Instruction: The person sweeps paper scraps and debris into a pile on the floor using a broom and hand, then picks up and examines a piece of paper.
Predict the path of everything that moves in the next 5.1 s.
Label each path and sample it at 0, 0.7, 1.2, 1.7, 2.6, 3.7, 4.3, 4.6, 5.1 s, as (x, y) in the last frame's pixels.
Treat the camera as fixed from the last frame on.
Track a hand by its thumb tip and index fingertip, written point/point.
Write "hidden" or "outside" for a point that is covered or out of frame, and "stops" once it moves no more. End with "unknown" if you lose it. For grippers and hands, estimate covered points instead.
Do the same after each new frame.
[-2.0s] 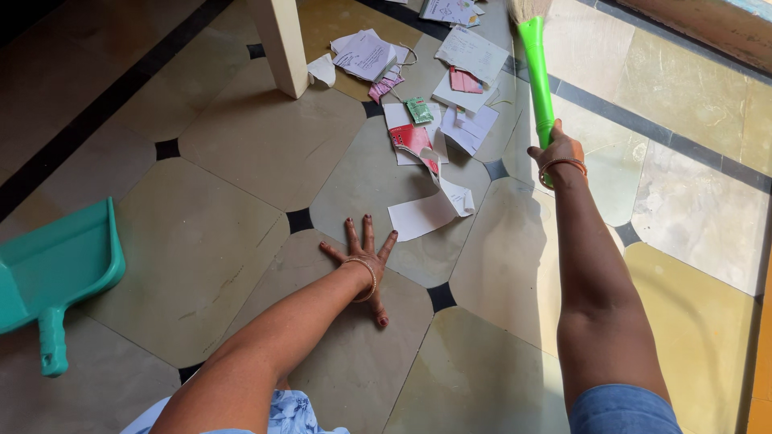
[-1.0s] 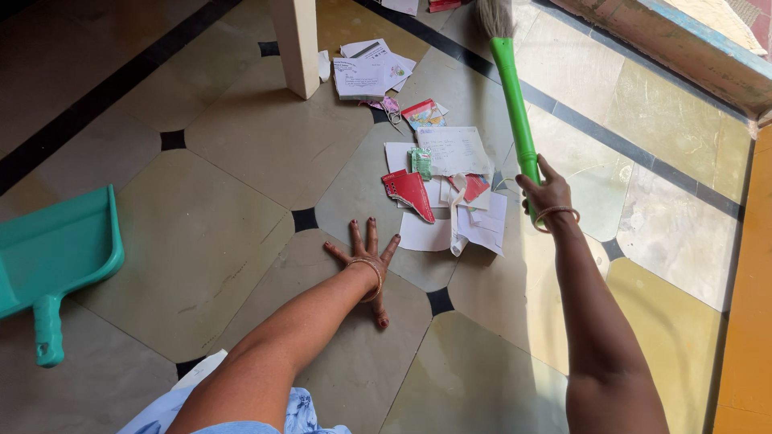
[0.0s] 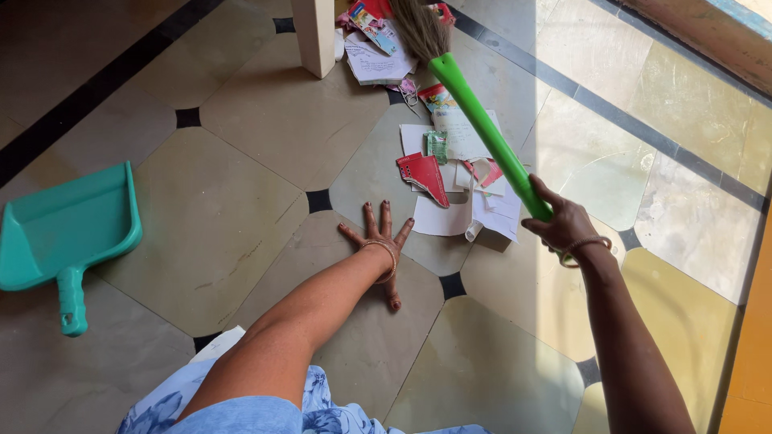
green-handled grass broom: (468, 102) (425, 119) (416, 148) (397, 155) (513, 203) (596, 261) (540, 191) (520, 179) (601, 126)
left hand: (394, 312)/(411, 217) (396, 309)/(409, 216) (394, 271)/(390, 207) (365, 295)/(373, 225) (367, 296)/(384, 228) (369, 300)/(387, 228) (402, 296)/(372, 212) (399, 297)/(369, 212) (394, 307)/(370, 214)
right hand: (524, 224)/(533, 176) (459, 228)/(471, 191) (474, 286)/(475, 237) (468, 281)/(463, 233) (574, 386)/(592, 338) (606, 405)/(638, 373) (591, 349)/(614, 311) (511, 309)/(546, 260) (573, 276)/(614, 236)

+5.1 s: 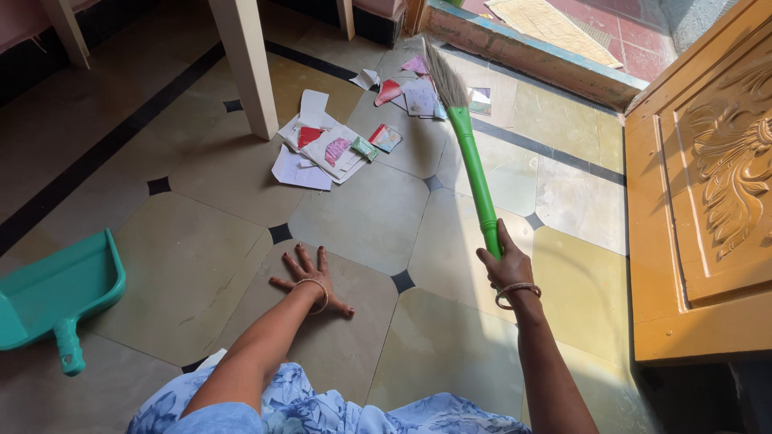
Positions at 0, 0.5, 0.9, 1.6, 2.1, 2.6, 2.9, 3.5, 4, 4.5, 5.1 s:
green-handled grass broom: (468, 147) (438, 184) (422, 187) (407, 199) (388, 220) (365, 240) (413, 205) (443, 197) (447, 208) (462, 174) (490, 216)
right hand: (480, 258)/(501, 223) (487, 295)/(501, 253) (467, 297)/(471, 250) (444, 308)/(456, 271) (444, 336)/(452, 294) (441, 361)/(444, 315) (454, 351)/(465, 306) (489, 344)/(500, 306) (469, 323)/(484, 290) (480, 290)/(495, 259) (567, 348)/(584, 307)

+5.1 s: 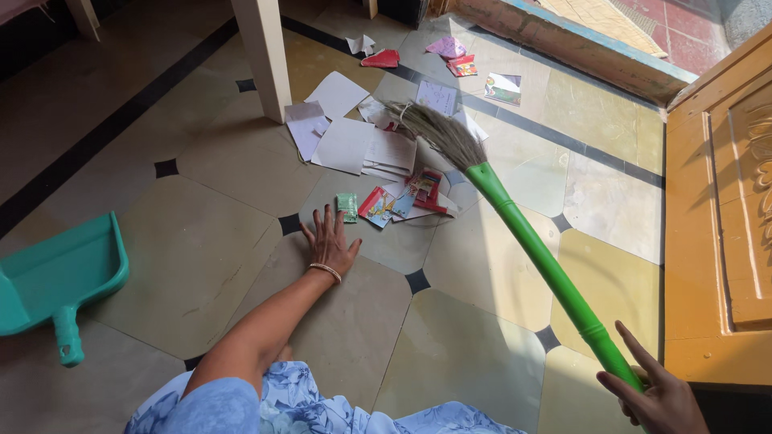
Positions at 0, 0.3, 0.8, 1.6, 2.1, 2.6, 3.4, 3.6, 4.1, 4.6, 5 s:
green-handled grass broom: (516, 223) (499, 194) (496, 176) (550, 215) stops
folded white printed paper: (388, 154) (387, 163) (384, 158) (493, 248) (479, 254) (522, 251) (508, 274) (503, 295) (472, 269) (456, 314) (444, 336)
left hand: (360, 244)/(340, 211) (398, 182)/(398, 170) (392, 175)/(390, 165) (460, 235)/(464, 232) (457, 233)/(462, 228) (387, 162)/(382, 158) (491, 266)/(480, 259) (498, 282)/(483, 272) (467, 254)/(454, 252) (491, 257)/(486, 272) (460, 283)/(452, 285)
right hand: (592, 367)/(612, 323) (490, 311)/(515, 294) (465, 300)/(491, 274) (513, 268)/(515, 261) (497, 268)/(498, 264) (549, 277)/(548, 280) (511, 269)/(521, 257) (526, 267)/(519, 267) (488, 271)/(505, 257) (508, 281)/(504, 272) (470, 292)/(477, 288)

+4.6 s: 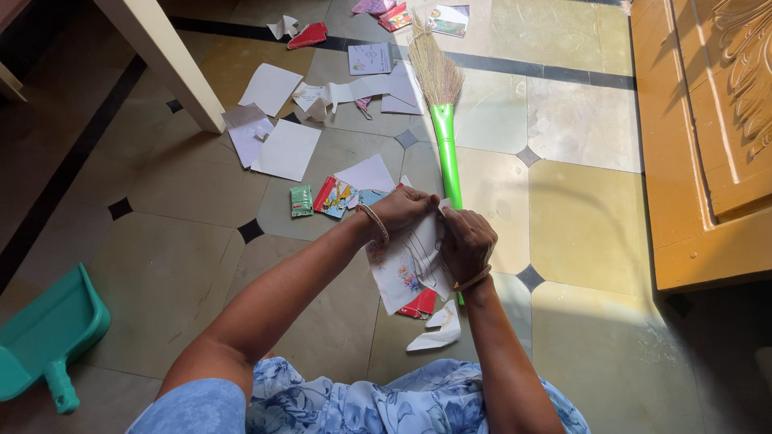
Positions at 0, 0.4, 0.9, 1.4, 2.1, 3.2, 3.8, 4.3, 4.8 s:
green-handled grass broom: (446, 145) (446, 145) (446, 145) (446, 145) (437, 141) (439, 87) (387, 130) (482, 264) (314, 204)
folded white printed paper: (410, 265) (405, 289) (407, 281) (372, 206) (332, 86) (332, 86) hidden hidden hidden
flat red cardboard package: (419, 305) (419, 305) (419, 305) (419, 305) (422, 274) (282, 65) stops
left hand: (439, 199)/(441, 215) (417, 233)/(412, 237) (406, 238)/(411, 229) (343, 199)/(348, 197) (423, 278)/(394, 248) (337, 189)/(328, 159) (307, 235)/(290, 212) (331, 307)/(285, 239) (328, 302)/(281, 233)
right hand: (452, 220)/(445, 212) (419, 240)/(425, 234) (422, 227)/(419, 231) (498, 216)/(496, 226) (448, 246)/(466, 230) (465, 222)/(482, 217) (458, 238)/(472, 233) (599, 314)/(623, 308) (469, 267)/(484, 263)

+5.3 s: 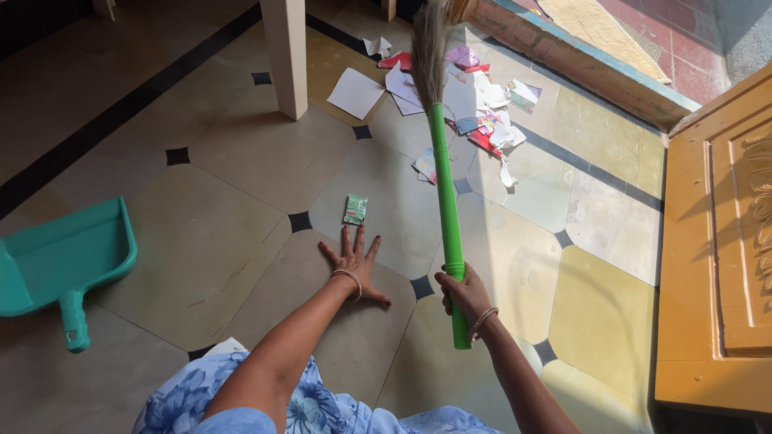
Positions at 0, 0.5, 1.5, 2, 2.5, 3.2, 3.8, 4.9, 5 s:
green-handled grass broom: (442, 157) (428, 174) (498, 208) (547, 220) (485, 225) (474, 203) (553, 203) (500, 134) (489, 149)
left hand: (386, 310)/(376, 237) (379, 253)/(353, 227) (393, 259)/(377, 221) (392, 257)/(381, 222) (393, 258)/(379, 222) (394, 260)/(381, 225) stops
right hand: (437, 274)/(445, 270) (458, 299)/(470, 269) (543, 324)/(548, 287) (549, 338)/(574, 308) (535, 343)/(539, 306) (493, 311)/(501, 275) (539, 322)/(566, 295) (523, 216)/(535, 185) (538, 254)/(542, 219)

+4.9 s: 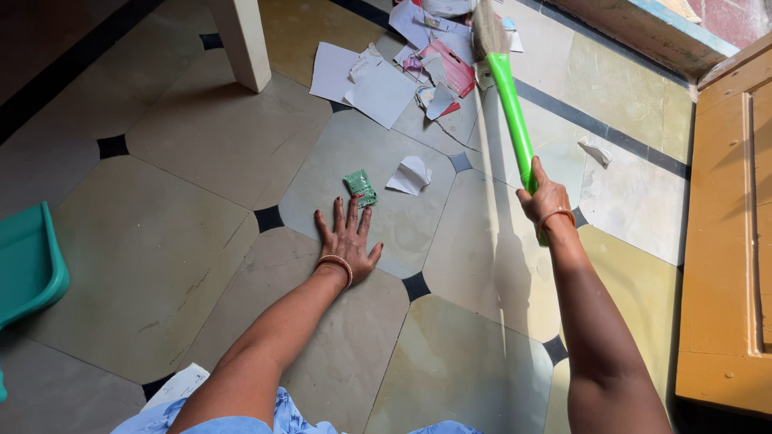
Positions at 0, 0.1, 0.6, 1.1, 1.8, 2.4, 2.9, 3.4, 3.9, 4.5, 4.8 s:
green-handled grass broom: (508, 96) (494, 116) (545, 203) (427, 168) (465, 165) (480, 204) (553, 198) (490, 176) (463, 132) (458, 115) (465, 72)
left hand: (377, 244)/(365, 205) (377, 244)/(365, 205) (377, 244)/(366, 203) (376, 246)/(365, 206) (376, 246)/(366, 206) (425, 255)/(422, 216) (421, 249)/(412, 209) (424, 245)/(413, 207) (413, 243)/(415, 198) (429, 236)/(413, 196) (431, 237)/(417, 197)
right hand: (524, 194)/(540, 157) (538, 237)/(546, 197) (537, 321)/(566, 290) (442, 295)/(454, 262) (461, 309)/(481, 266) (476, 356)/(501, 304) (509, 334)/(542, 296) (473, 316)/(498, 273) (428, 228)/(444, 202) (399, 191)/(411, 179) (439, 133)/(452, 123)

